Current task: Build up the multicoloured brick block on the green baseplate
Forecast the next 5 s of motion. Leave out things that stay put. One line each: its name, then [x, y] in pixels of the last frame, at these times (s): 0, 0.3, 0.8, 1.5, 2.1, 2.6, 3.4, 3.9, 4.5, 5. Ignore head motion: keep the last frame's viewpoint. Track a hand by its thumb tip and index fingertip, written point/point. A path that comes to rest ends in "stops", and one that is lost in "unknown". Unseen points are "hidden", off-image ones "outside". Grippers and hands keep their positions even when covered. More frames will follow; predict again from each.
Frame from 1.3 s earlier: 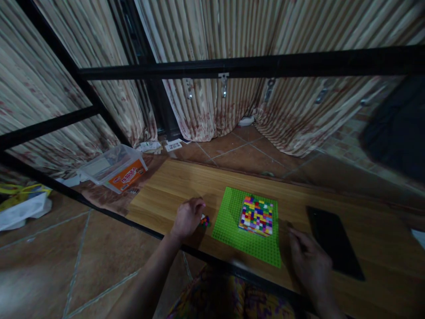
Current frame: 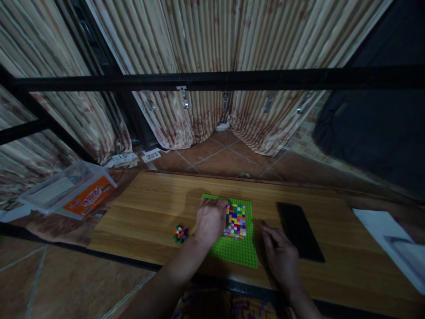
small dark brick: hidden hidden hidden hidden hidden [213, 212] [226, 205] hidden hidden hidden
left hand: [224, 208]/[227, 209] [222, 214]/[229, 211] [225, 215]/[230, 212] [166, 242]/[175, 236] [173, 240]/[179, 238] [211, 216]/[216, 212] [222, 208]/[226, 210] [215, 216]/[224, 213] [195, 222]/[205, 210] [173, 232]/[181, 227]

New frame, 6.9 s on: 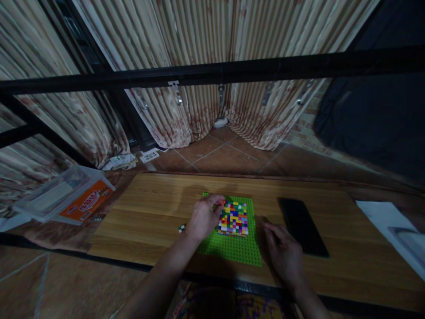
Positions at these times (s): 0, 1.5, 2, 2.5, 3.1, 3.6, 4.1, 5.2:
small white brick: hidden hidden hidden [183, 233] [192, 220] [220, 204] hidden hidden
left hand: [221, 206]/[226, 202] [225, 202]/[230, 204] [182, 210]/[188, 207] [180, 233]/[188, 233] [190, 221]/[196, 221] [219, 206]/[223, 206] [217, 206]/[223, 201] [223, 200]/[230, 204]

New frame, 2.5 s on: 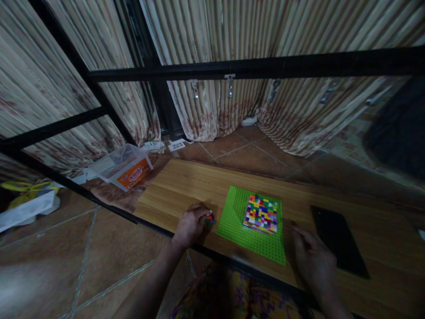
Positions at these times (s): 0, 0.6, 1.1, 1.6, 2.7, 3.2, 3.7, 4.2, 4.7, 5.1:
small white brick: [210, 215] [220, 205] [248, 197] hidden hidden hidden hidden hidden hidden hidden
small green brick: hidden hidden hidden hidden hidden hidden hidden [215, 225] [263, 209] [251, 202]
left hand: [207, 215]/[213, 216] [218, 206]/[223, 207] [247, 198]/[251, 199] [246, 198]/[251, 194] [252, 194]/[258, 199] [206, 209]/[209, 196] [214, 231]/[218, 206] [215, 225]/[222, 215] [217, 222]/[222, 219] [218, 223]/[220, 222]
right hand: [295, 235]/[291, 229] [294, 234]/[290, 229] [294, 233]/[289, 229] [293, 233]/[289, 229] [293, 234]/[290, 229] [296, 233]/[294, 229] [220, 227]/[215, 224] [219, 226]/[214, 226] [263, 211]/[261, 210] [255, 201]/[252, 200]

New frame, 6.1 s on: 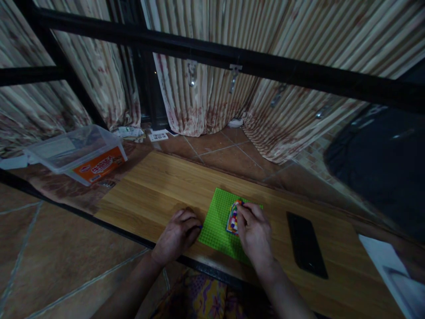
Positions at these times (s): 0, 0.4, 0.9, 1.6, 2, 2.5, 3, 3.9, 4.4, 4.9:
small purple brick: [199, 229] [200, 229] [198, 226] [196, 224] [241, 214] [238, 208] [241, 209] hidden hidden hidden
left hand: [200, 229]/[203, 229] [200, 229]/[203, 230] [198, 228]/[201, 228] [197, 229]/[197, 226] [196, 233]/[201, 228] [196, 228]/[200, 228] [197, 228]/[200, 229] [197, 229]/[200, 228] [196, 227]/[199, 223] [194, 227]/[196, 220]
right hand: [239, 212]/[234, 206] [240, 213]/[234, 204] [240, 218]/[238, 206] [198, 225]/[195, 224] [243, 218]/[240, 215] [241, 209]/[239, 206] [243, 210]/[241, 206] [244, 216]/[239, 207] [238, 220]/[233, 210] [194, 224]/[190, 222]

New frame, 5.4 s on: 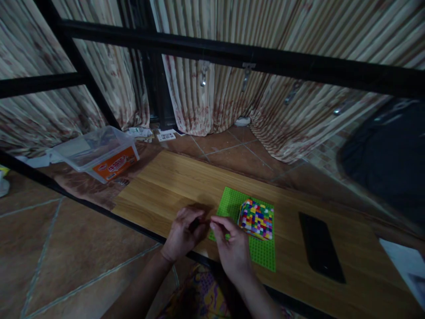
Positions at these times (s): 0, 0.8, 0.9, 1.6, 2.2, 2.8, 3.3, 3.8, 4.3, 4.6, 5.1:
small pink brick: [211, 221] [253, 207] [253, 207] [254, 208] hidden hidden hidden hidden hidden hidden hidden
small orange brick: hidden hidden hidden hidden [200, 216] [201, 218] [244, 221] [268, 216] [260, 209] [255, 208] [260, 208]
left hand: [205, 226]/[207, 214] [204, 220]/[208, 221] [205, 220]/[207, 222] [202, 221]/[206, 217] [198, 218]/[203, 211] stops
right hand: [216, 223]/[210, 219] [256, 208]/[253, 206] [256, 208]/[253, 206] [259, 213]/[251, 209] [225, 220]/[219, 214] [204, 218]/[199, 218] [245, 221]/[247, 217] [272, 219]/[269, 214] [264, 211]/[257, 208] [258, 208]/[252, 208] [264, 213]/[257, 209]

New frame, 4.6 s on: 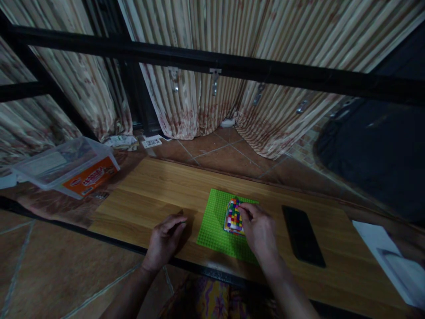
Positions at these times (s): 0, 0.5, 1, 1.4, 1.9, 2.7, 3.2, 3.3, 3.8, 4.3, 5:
small green brick: hidden hidden hidden [183, 222] [184, 223] [247, 211] [243, 209] [242, 209] [242, 208] hidden hidden
bunch of small coloured bricks: hidden hidden hidden hidden hidden [183, 226] hidden hidden hidden [191, 220] [220, 231]
left hand: [185, 225]/[188, 221] [185, 225]/[188, 221] [185, 226]/[189, 221] [184, 224]/[187, 219] [184, 225]/[186, 216] [189, 236]/[187, 216] [186, 224]/[190, 220] [186, 224]/[190, 220] [189, 225]/[192, 222] [192, 213]/[194, 214] [220, 224]/[219, 229]
right hand: [241, 207]/[237, 208] [247, 212]/[241, 208] [247, 215]/[237, 208] [242, 217]/[236, 208] [186, 226]/[178, 220] [249, 216]/[245, 211] [247, 210]/[244, 208] [245, 209]/[244, 208] [241, 208]/[243, 203] [243, 209]/[245, 201] [223, 235]/[221, 229]

